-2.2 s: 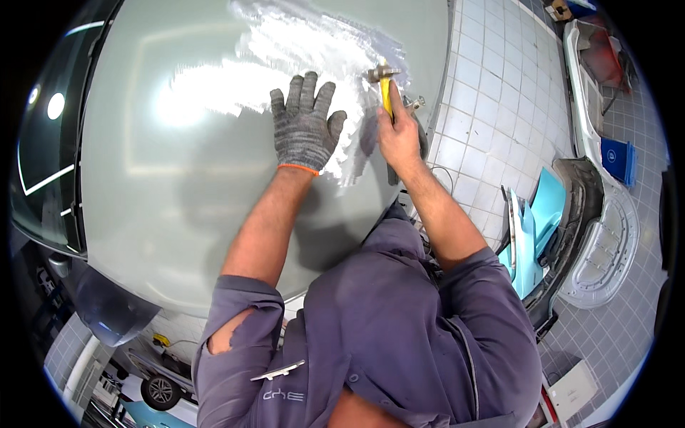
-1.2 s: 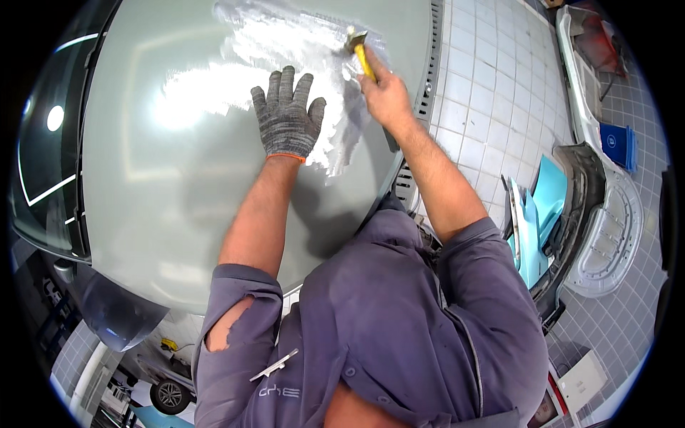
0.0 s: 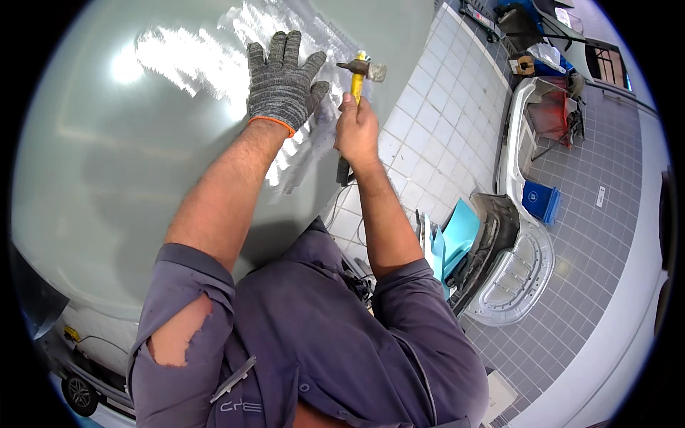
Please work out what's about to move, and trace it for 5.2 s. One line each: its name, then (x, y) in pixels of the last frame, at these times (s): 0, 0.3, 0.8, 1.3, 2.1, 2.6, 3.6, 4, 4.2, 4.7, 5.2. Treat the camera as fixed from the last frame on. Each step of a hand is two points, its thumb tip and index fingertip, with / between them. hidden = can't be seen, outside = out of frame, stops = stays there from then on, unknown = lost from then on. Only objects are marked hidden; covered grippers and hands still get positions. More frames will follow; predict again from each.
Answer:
yellow-handled body hammer: (356, 92) (362, 99) (355, 105) (350, 112) (353, 120) (344, 118) (367, 86) (363, 97) (358, 92) (376, 108) (350, 151)
left hand: (322, 79)/(317, 50) (320, 84)/(316, 50) (322, 106)/(323, 64) (319, 115)/(323, 69) (321, 135)/(308, 83) (322, 130)/(309, 84) (321, 129)/(307, 87) (330, 111)/(308, 73) (323, 93)/(296, 53) (316, 97)/(292, 74) (334, 110)/(346, 80)
right hand: (347, 97)/(343, 111) (353, 103)/(344, 119) (346, 109)/(342, 120) (340, 121)/(341, 131) (348, 132)/(352, 136) (341, 130)/(346, 135) (361, 96)/(365, 88) (358, 102)/(362, 94) (356, 95)/(361, 87) (370, 114)/(373, 105) (340, 150)/(350, 139)

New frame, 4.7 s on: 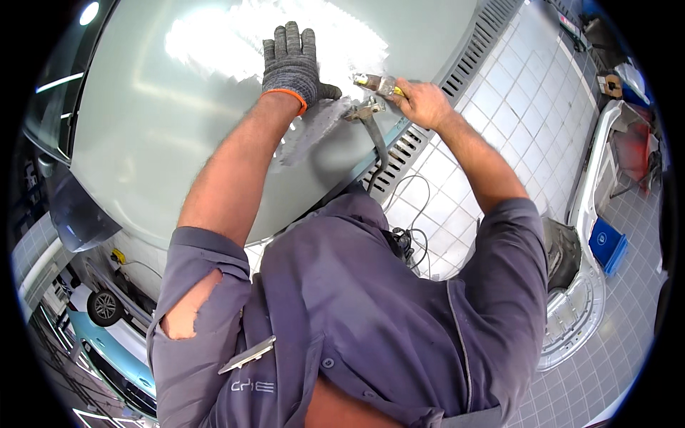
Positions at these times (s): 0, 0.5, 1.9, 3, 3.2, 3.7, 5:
yellow-handled body hammer: (397, 91) (372, 135) (479, 269) (505, 286) (510, 263) (494, 199) (318, 151)
metal ground clamp with black cable: (365, 111) (391, 123) (482, 249) (459, 185) stops
left hand: (332, 78)/(308, 56) (351, 91)/(364, 62) (326, 174)/(317, 136) (311, 66)/(271, 51) (375, 101)/(342, 65) (366, 119)/(341, 79) (344, 163)/(322, 141)
right hand: (387, 97)/(397, 88) (360, 132)/(374, 123) (483, 257)/(479, 258) (509, 263)/(503, 262) (517, 255)/(511, 256) (490, 203)/(495, 203) (329, 144)/(323, 133)

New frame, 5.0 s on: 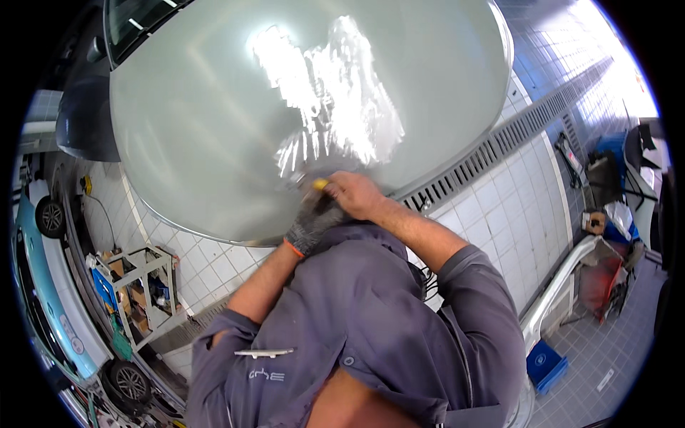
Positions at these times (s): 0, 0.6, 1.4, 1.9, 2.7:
yellow-handled body hammer: (320, 186) (263, 263) (226, 233) (207, 216) (190, 225)
left hand: (335, 206)/(326, 181) (238, 264)/(246, 264) (205, 222)/(205, 218) (197, 200)/(199, 191) (180, 209)/(188, 208)
right hand: (332, 184)/(331, 175) (292, 68)/(308, 33) (384, 82)/(420, 75) (367, 140)/(405, 155) (255, 143)/(296, 135)

